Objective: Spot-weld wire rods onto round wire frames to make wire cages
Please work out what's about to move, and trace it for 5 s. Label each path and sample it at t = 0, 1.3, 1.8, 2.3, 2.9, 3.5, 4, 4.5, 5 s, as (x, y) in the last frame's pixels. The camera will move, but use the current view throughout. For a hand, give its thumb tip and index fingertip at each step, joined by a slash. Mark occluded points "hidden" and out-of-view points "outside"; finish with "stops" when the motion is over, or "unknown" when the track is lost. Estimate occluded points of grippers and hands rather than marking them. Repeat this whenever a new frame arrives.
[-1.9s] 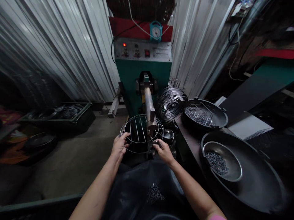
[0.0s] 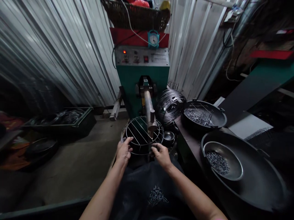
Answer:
handful of short wire rods: hidden hidden (147, 198) (167, 183) (165, 191) (170, 172) (171, 175) (169, 169) (173, 174)
right hand: (151, 147)/(150, 147) (155, 183)/(154, 182) (150, 203)/(151, 203) (165, 190)/(165, 190) (169, 192)/(168, 194) (172, 178)/(170, 178) (172, 180)/(170, 180) (168, 172)/(166, 172) (174, 179)/(171, 178)

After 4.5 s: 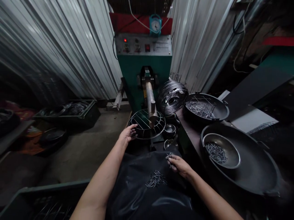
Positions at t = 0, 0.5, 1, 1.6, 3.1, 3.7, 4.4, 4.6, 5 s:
handful of short wire rods: (169, 156) (173, 161) (163, 175) (167, 150) (160, 139) (158, 135) (154, 136) (154, 136) (156, 135)
right hand: (168, 159)/(166, 160) (174, 165)/(171, 165) (165, 179)/(163, 182) (164, 153)/(164, 152) (158, 140)/(158, 139) (157, 133)/(157, 133) (152, 136)/(153, 136) stops

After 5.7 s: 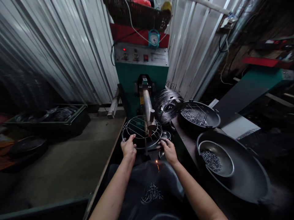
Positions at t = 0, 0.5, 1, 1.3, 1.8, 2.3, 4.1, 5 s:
handful of short wire rods: (162, 141) (167, 165) (150, 145) (150, 141) stops
left hand: (135, 134)/(127, 138) (123, 133)/(125, 137) (130, 135)/(125, 137) (133, 135)/(127, 137) (134, 135)/(127, 137) (135, 135)/(128, 138) (131, 133)/(125, 137) (131, 135)/(125, 139)
right hand: (160, 141)/(159, 139) (167, 169)/(165, 170) (149, 147)/(149, 147) (148, 143)/(148, 143) (149, 142)/(149, 142) stops

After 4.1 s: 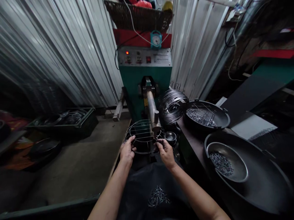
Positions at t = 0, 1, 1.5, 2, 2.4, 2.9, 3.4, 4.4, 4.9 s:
handful of short wire rods: (158, 141) (157, 142) (157, 143) (171, 163) (166, 151) (157, 144) (157, 145) (157, 144) (158, 142)
left hand: (136, 136)/(131, 140) (136, 137)/(130, 141) (137, 138)/(131, 143) (133, 132)/(129, 134) (132, 139)/(126, 142) (136, 139)/(130, 142) (137, 138)/(131, 139) stops
right hand: (157, 143)/(156, 143) (156, 143)/(155, 144) (155, 143)/(154, 144) (172, 167)/(169, 162) (166, 155)/(164, 153) (156, 146)/(156, 145) (156, 147)/(155, 147) (157, 146)/(156, 145) (156, 144)/(156, 144)

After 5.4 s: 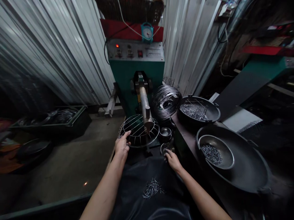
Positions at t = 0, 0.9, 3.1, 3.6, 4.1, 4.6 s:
round wire cage frame: (139, 131) (140, 129) (148, 130) (146, 143) stops
handful of short wire rods: (165, 151) (150, 140) hidden hidden hidden hidden
left hand: (131, 131)/(125, 136) (133, 133)/(126, 136) (147, 127)/(145, 125) (144, 144)/(141, 138) (147, 144)/(143, 137) (146, 142)/(143, 138)
right hand: (164, 150)/(163, 149) (149, 141)/(147, 140) (164, 135)/(162, 134) (156, 139)/(154, 139) (154, 141)/(153, 142) (152, 138)/(151, 139)

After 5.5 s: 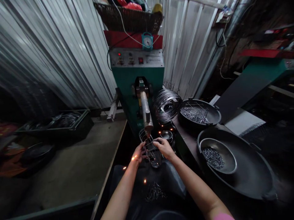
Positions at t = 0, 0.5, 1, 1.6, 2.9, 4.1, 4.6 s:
right hand: (153, 142)/(152, 143) (154, 144)/(153, 144) (154, 146)/(154, 147) (158, 155)/(157, 156) (155, 152)/(155, 151) (157, 152)/(157, 152) (154, 144)/(153, 144)

